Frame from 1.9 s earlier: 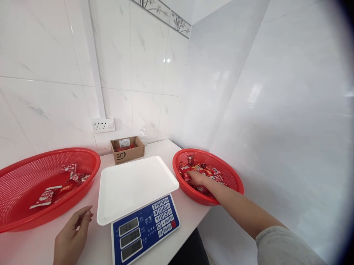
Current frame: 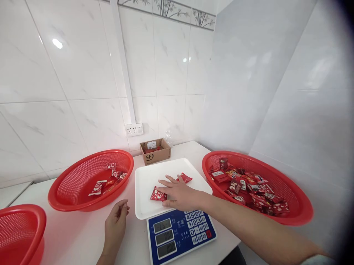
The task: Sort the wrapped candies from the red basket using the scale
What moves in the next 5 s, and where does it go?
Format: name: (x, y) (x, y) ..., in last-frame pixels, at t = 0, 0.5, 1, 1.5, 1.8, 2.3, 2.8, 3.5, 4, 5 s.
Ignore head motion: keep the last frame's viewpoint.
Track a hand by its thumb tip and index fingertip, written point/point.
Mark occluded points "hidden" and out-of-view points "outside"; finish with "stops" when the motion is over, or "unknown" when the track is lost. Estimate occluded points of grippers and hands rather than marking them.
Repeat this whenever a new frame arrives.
red and white KitKat packet: (158, 194) (158, 184) (165, 180) stops
red candy packet with white marks: (185, 178) (185, 178) (185, 178) (177, 173) (174, 170) stops
dark red candy packet: hidden hidden hidden hidden hidden hidden hidden (217, 172) (188, 177) (180, 187)
right hand: (163, 205)/(156, 191) (160, 197)/(155, 178) (166, 189)/(162, 174) (180, 176)/(171, 168) (164, 183)/(158, 176) (179, 174)/(176, 167) (232, 203)/(216, 193) (217, 174)/(215, 173) (184, 173)/(181, 173) (225, 178)/(223, 175)

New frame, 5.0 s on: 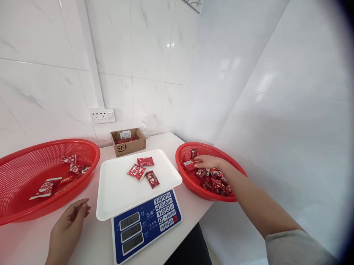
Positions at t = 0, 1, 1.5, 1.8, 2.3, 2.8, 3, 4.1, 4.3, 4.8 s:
red candy packet with yellow lettering: hidden hidden hidden hidden hidden (187, 153) (170, 154) (158, 169) (156, 168) hidden
small orange-red candy: hidden hidden hidden hidden hidden hidden (166, 159) (139, 173) stops

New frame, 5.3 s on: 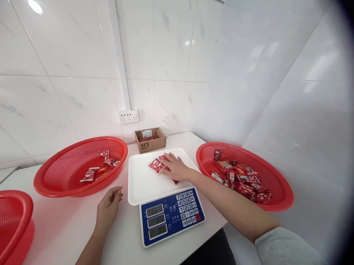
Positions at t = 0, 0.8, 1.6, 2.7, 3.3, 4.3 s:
left hand: (121, 191)/(121, 189) (122, 191)/(121, 188) (123, 191)/(123, 188) (121, 191)/(121, 188) (123, 191)/(123, 189) (115, 189)/(114, 188)

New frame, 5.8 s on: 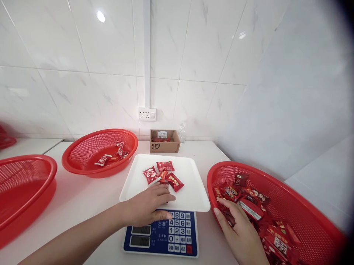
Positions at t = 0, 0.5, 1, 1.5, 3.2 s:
dark red candy packet: (164, 187) (163, 195) stops
left hand: (171, 219)/(177, 201) (174, 191)/(174, 169) (177, 189)/(178, 172) (177, 184)/(177, 173) (80, 157)/(59, 150)

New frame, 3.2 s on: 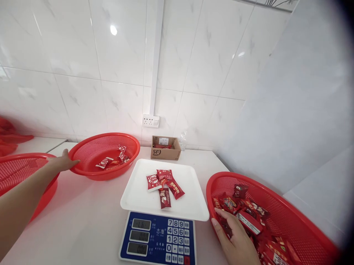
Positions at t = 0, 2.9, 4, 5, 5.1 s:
round red plastic basket: (104, 156) (90, 153) (112, 153) stops
left hand: (84, 158)/(65, 149) (78, 173)/(93, 163) (110, 171)/(119, 164) (149, 175)/(153, 171) (141, 166)/(145, 163)

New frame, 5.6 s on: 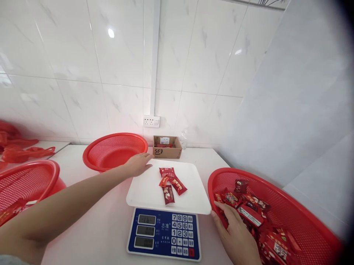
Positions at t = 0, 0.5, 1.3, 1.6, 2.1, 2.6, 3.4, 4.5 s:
red candy packet with white marks: (167, 172) (165, 168) (108, 165) stops
dark red candy packet: (168, 194) (168, 194) (178, 196) (182, 191) (180, 184) (132, 143) hidden hidden
red candy packet with yellow lettering: (178, 185) (178, 185) (184, 189) (187, 191) (182, 183) (134, 142) (119, 160) (119, 160)
left hand: (152, 165)/(154, 158) (161, 169)/(165, 164) (182, 209)/(190, 187) (189, 199)/(186, 188) (184, 190)/(178, 184) (137, 143)/(135, 144) (119, 185)/(121, 180) (124, 185)/(124, 179)
right hand: (215, 211)/(214, 205) (215, 213)/(214, 206) (215, 212)/(215, 205) (215, 211)/(214, 205) (216, 213)/(214, 206) (215, 211)/(214, 205) (180, 190)/(174, 187) (221, 200)/(218, 194)

